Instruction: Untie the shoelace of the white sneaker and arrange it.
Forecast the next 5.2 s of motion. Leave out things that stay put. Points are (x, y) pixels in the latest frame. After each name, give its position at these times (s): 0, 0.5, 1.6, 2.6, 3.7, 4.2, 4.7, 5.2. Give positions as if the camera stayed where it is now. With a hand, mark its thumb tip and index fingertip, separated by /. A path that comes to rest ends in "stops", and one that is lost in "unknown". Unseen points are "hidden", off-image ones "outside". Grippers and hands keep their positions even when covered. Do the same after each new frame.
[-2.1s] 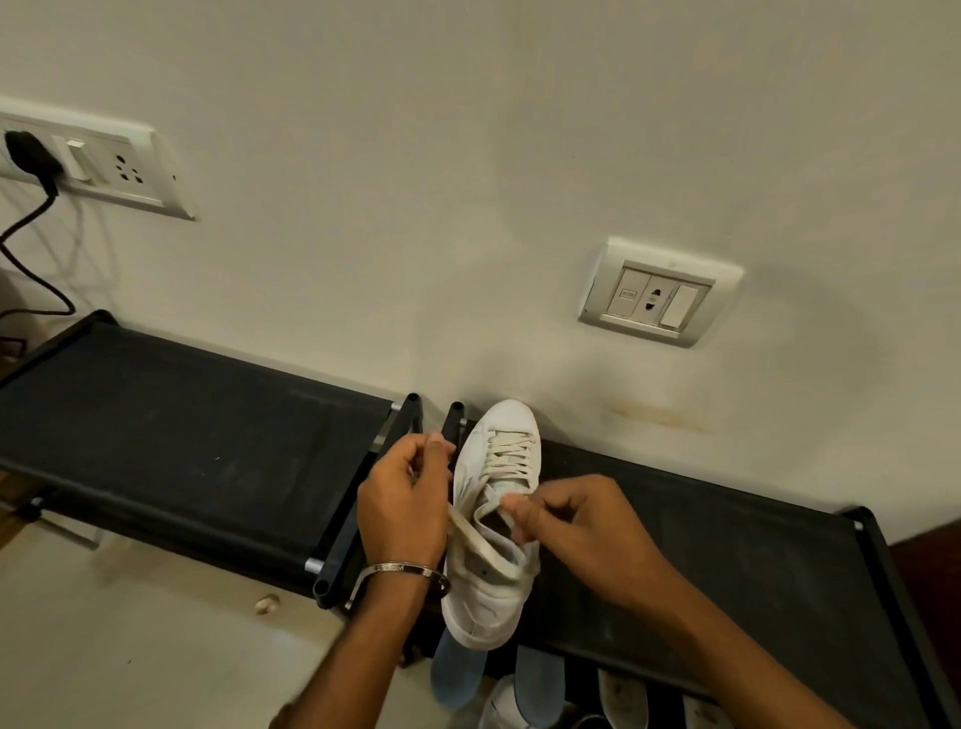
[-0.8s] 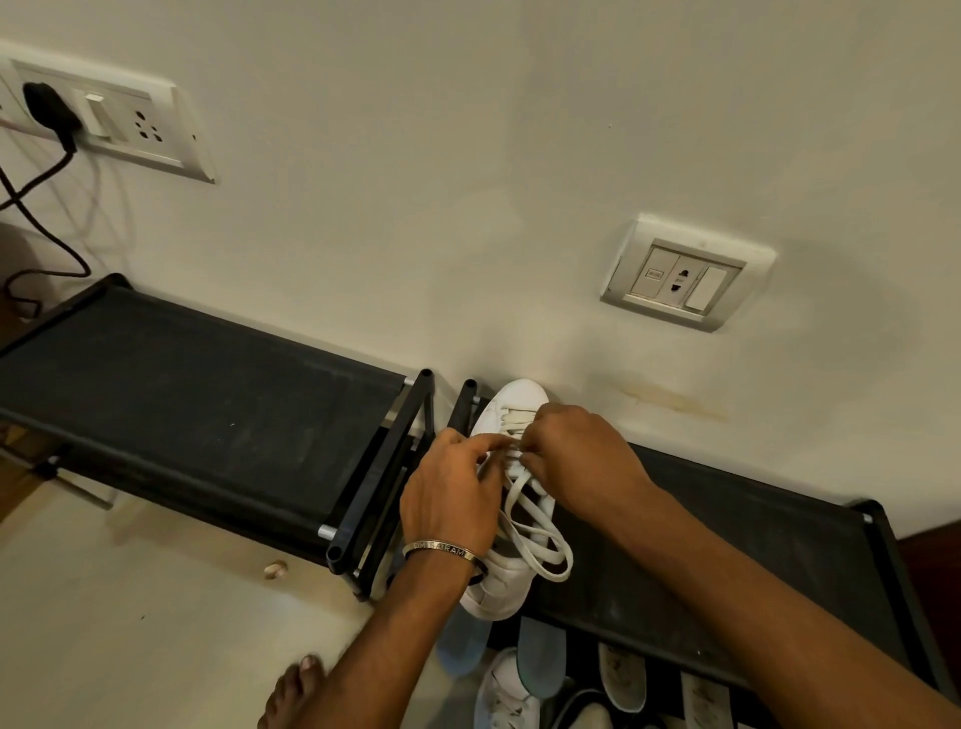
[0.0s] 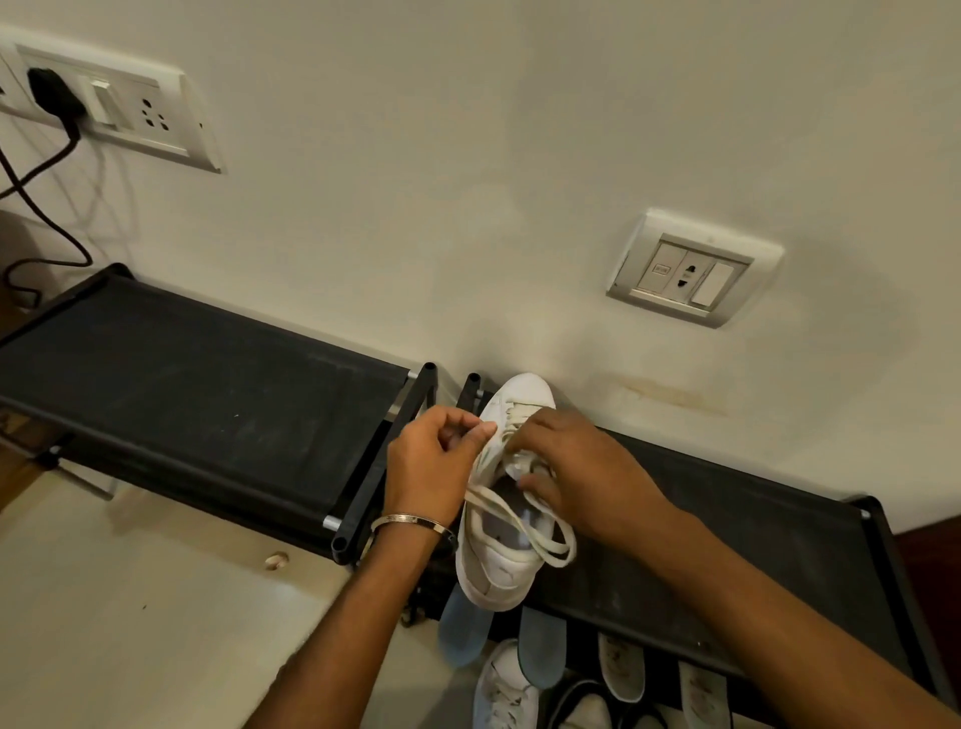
white sneaker: (505, 490) (509, 491) (505, 492) (525, 492) (517, 491) (518, 495) (534, 518) (538, 539)
left hand: (488, 421)/(480, 426) (468, 413)/(475, 436) (448, 402)/(413, 387) (517, 452)/(514, 430) (500, 429)/(483, 459) (501, 395)/(500, 416) (622, 315)/(593, 313) (602, 265)/(581, 296)
right hand: (514, 484)/(506, 457) (663, 381)/(639, 419) (515, 474)/(525, 449) (538, 476)/(542, 457) (572, 466)/(557, 489) (591, 425)/(587, 447) (614, 245)/(603, 249) (644, 371)/(584, 404)

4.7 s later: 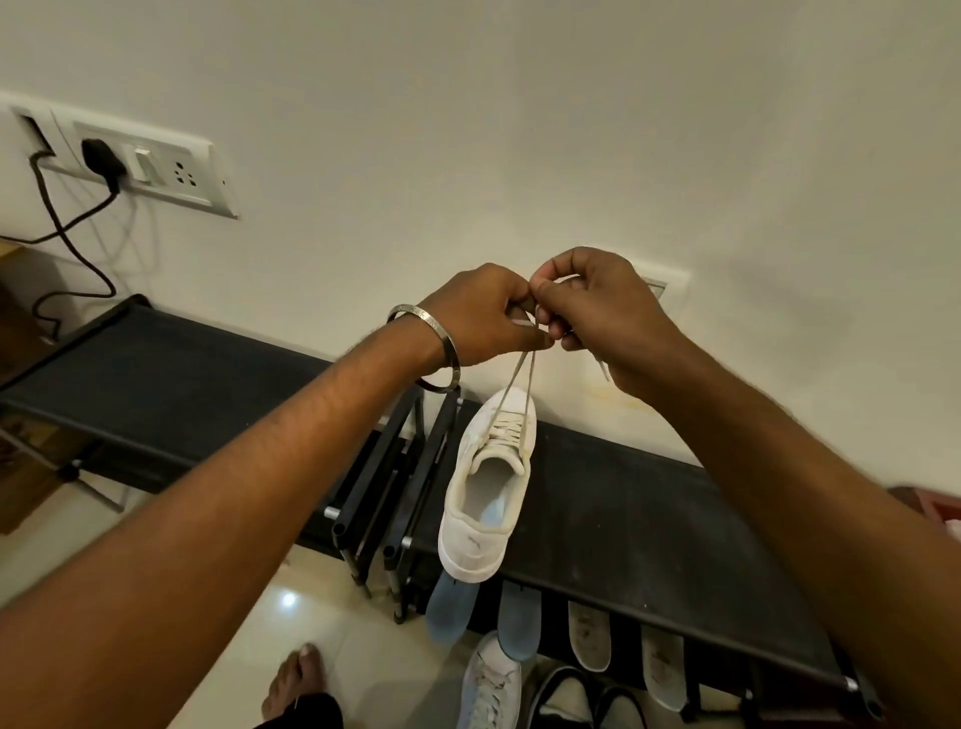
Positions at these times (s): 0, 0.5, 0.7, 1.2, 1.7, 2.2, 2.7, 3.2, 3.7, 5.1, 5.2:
white sneaker: (490, 483) (489, 493) (483, 493) (486, 489) (491, 489) (506, 497) (509, 493) (515, 491) (516, 491) (477, 466) (478, 464)
left hand: (551, 328)/(532, 327) (532, 291)/(519, 314) (531, 304)/(520, 330) (466, 478)/(465, 495) (471, 456)/(470, 467) (508, 450)/(506, 471) (507, 480)/(491, 496) (487, 520)/(491, 493) (493, 506)/(487, 493) (500, 548)/(449, 478) (500, 546)/(450, 476)
right hand: (541, 276)/(535, 279) (572, 370)/(527, 396) (533, 392)/(472, 416) (514, 405)/(505, 410) (507, 441)/(510, 458) (458, 566)/(481, 504) (469, 570)/(480, 503) (484, 568)/(489, 502) (504, 544)/(498, 499) (488, 512)/(486, 458) (489, 507)/(488, 458)

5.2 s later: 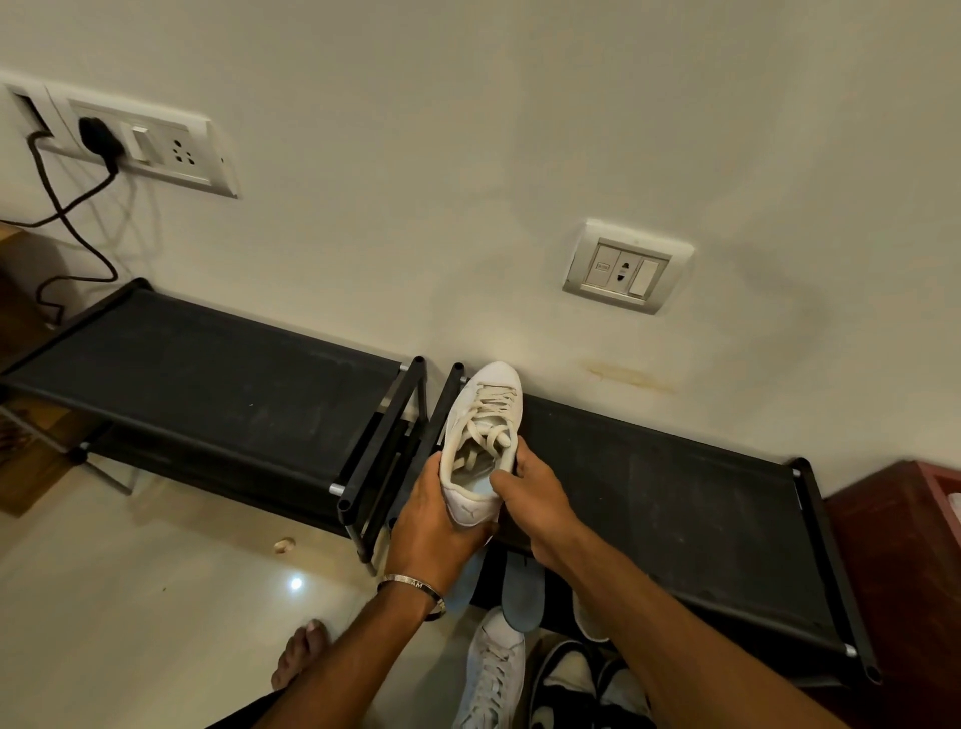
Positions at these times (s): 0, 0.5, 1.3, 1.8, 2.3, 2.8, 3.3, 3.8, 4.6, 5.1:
white sneaker: (482, 442) (482, 441) (491, 461) stops
white sneaker: (491, 673) (491, 673) (491, 673) (491, 673) (491, 673) (494, 690) (496, 708) outside outside (571, 494)
left hand: (505, 520)/(455, 453) (503, 517)/(452, 452) (489, 564)/(454, 500) outside/(457, 704) outside/(452, 725) (471, 728)/(461, 727) (462, 727)/outside outside outside (537, 481)/(533, 505)
right hand: (494, 483)/(492, 435) (493, 481)/(496, 431) (509, 522)/(503, 493) outside/(552, 699) outside outside outside outside outside (605, 493)/(621, 502)

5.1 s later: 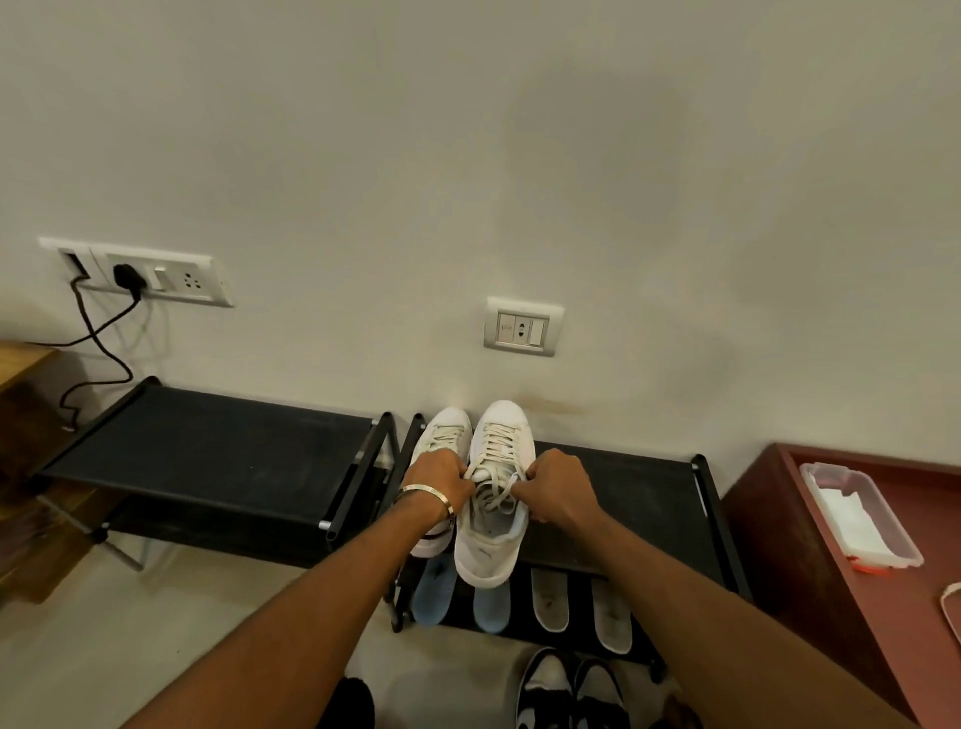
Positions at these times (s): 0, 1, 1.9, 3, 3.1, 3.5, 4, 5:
white sneaker: (494, 493) (496, 487) (500, 483) (498, 468) (496, 465) (496, 456) (493, 466) (495, 471)
left hand: (464, 484)/(459, 498) (470, 468)/(466, 465) (506, 469)/(498, 483) (522, 412)/(521, 395) (527, 410)/(526, 397) (501, 365)/(498, 372) (476, 388)/(494, 395) (456, 378)/(452, 417)
right hand: (514, 487)/(528, 493) (508, 475)/(518, 476) (516, 496)/(507, 488) (521, 389)/(504, 385) (519, 380)/(502, 373) (527, 394)/(523, 367) (496, 410)/(490, 414) (560, 412)/(565, 418)

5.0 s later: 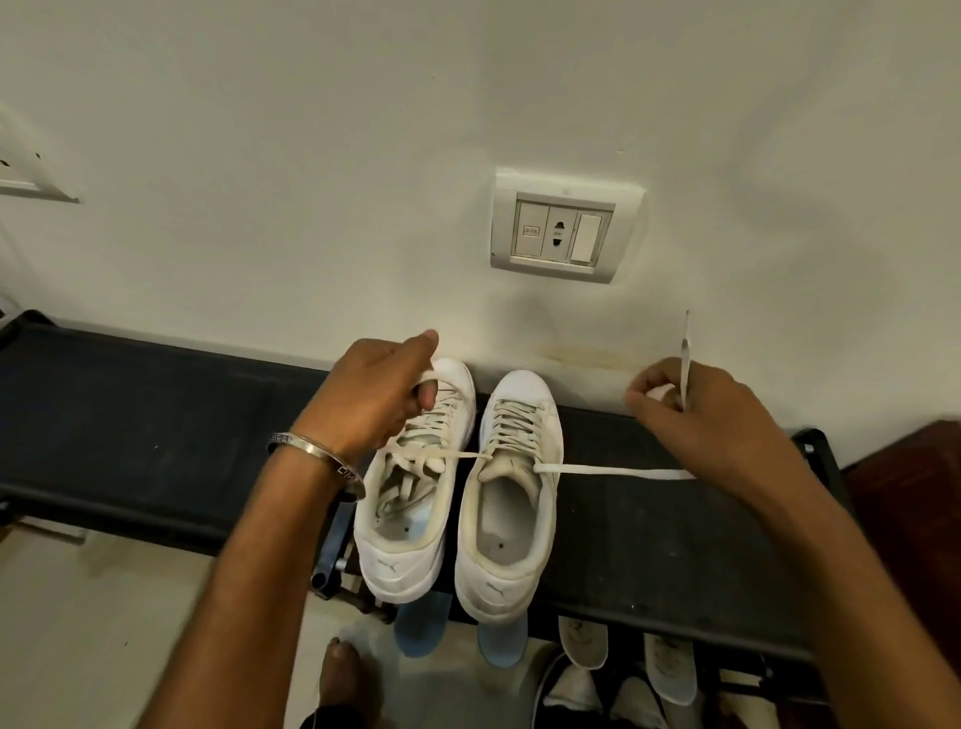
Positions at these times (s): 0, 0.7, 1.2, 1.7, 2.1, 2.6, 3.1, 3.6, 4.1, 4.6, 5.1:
left hand: (436, 329)/(429, 404) (514, 448)/(509, 434) (503, 433)/(503, 428) (494, 427)/(502, 430) (487, 449)/(494, 416) (487, 444)/(494, 431) (518, 443)/(522, 434) (532, 455)/(523, 455) (509, 439)/(511, 436) (510, 491)/(505, 447) (468, 460)/(500, 421)
right hand: (625, 387)/(632, 396) (514, 443)/(520, 440) (526, 422)/(534, 429) (517, 442)/(523, 439) (498, 440)/(490, 427) (517, 421)/(521, 419) (526, 477)/(542, 478) (540, 448)/(541, 457) (550, 437)/(545, 451) (520, 475)/(525, 453) (567, 428)/(559, 434)

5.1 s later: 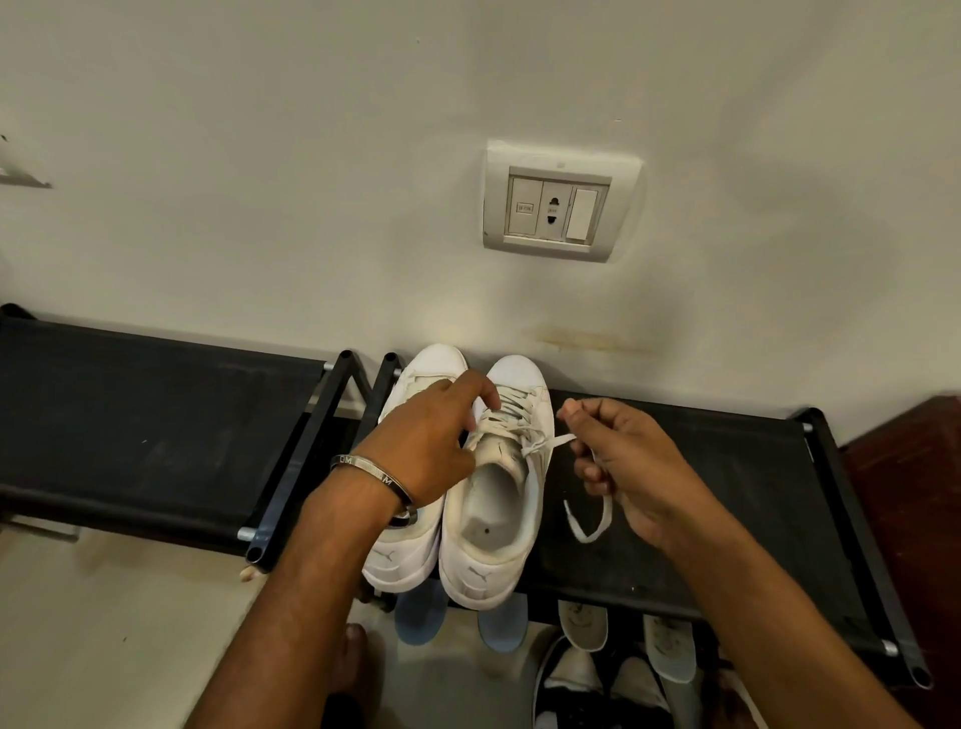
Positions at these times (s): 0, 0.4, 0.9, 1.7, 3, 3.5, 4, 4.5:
left hand: (465, 446)/(497, 406) (420, 357)/(436, 330) (498, 460)/(507, 431) (509, 442)/(497, 419) (486, 454)/(479, 409) (482, 382)/(487, 394) (500, 444)/(503, 419) (503, 433)/(503, 418)
right hand: (565, 411)/(557, 418) (595, 396)/(604, 393) (520, 471)/(542, 438) (509, 473)/(514, 430) (517, 478)/(546, 458) (525, 474)/(548, 499) (549, 441)/(535, 466) (548, 448)/(556, 477)

